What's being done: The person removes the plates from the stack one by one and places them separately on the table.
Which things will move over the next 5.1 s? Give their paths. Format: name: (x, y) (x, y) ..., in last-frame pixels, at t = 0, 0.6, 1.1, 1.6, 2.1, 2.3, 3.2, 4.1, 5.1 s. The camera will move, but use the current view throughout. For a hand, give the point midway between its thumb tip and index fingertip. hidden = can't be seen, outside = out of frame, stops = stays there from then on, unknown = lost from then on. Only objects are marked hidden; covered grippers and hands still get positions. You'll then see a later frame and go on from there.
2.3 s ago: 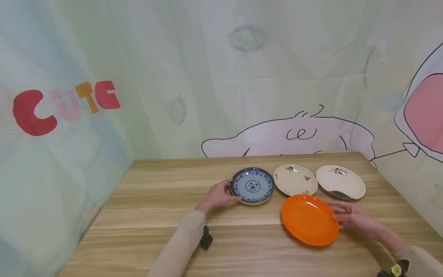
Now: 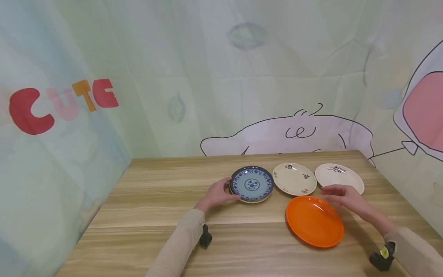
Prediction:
right hand: (312, 191) (279, 184) (264, 182) stops

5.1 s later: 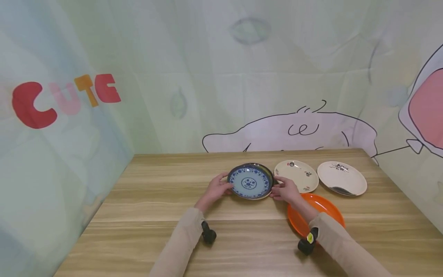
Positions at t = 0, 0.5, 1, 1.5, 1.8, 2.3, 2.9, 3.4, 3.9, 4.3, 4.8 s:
blue patterned plate: (249, 182) (249, 183) (246, 181) (238, 177) (235, 177) (226, 176) (216, 175) (208, 175) (208, 180) stops
left hand: (223, 178) (222, 178) (220, 177) (212, 175) (209, 174) (200, 173) (191, 173) (182, 174) (182, 178) (182, 180) (183, 182)

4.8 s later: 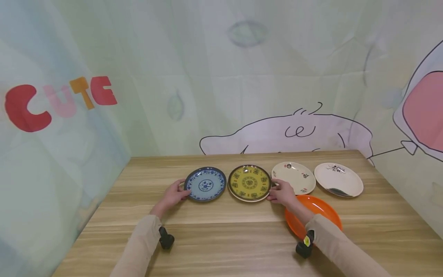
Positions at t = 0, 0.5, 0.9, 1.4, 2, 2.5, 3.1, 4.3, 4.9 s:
left hand: (181, 185) (179, 184) (185, 177) (211, 177) (221, 178) (223, 178) (224, 178) (221, 179) (219, 177)

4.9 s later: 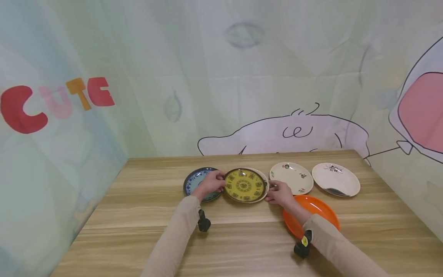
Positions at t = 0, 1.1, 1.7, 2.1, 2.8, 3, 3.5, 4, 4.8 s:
yellow patterned plate: (244, 185) (235, 183) (221, 180) (206, 178) (179, 180) (172, 181) (160, 183) stops
left hand: (218, 178) (209, 176) (194, 175) (178, 176) (152, 181) (145, 184) (133, 188) (131, 191) (135, 193)

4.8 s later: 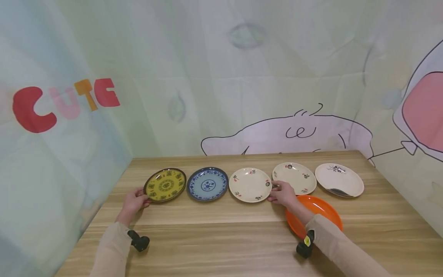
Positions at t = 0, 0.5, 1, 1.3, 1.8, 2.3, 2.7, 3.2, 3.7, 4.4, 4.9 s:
cream plate with small cartoon figures: (250, 185) (250, 185) (250, 185) (250, 185) (249, 186) (251, 187) (248, 190) (239, 200) (225, 213) (210, 227) (205, 225)
left hand: (139, 192) (139, 192) (138, 192) (136, 193) (135, 193) (135, 191) (141, 186) (153, 183) (161, 181) (165, 182) (165, 182)
right hand: (262, 187) (261, 186) (260, 185) (259, 186) (261, 186) (262, 186) (260, 188) (250, 196) (237, 206) (223, 215) (219, 215)

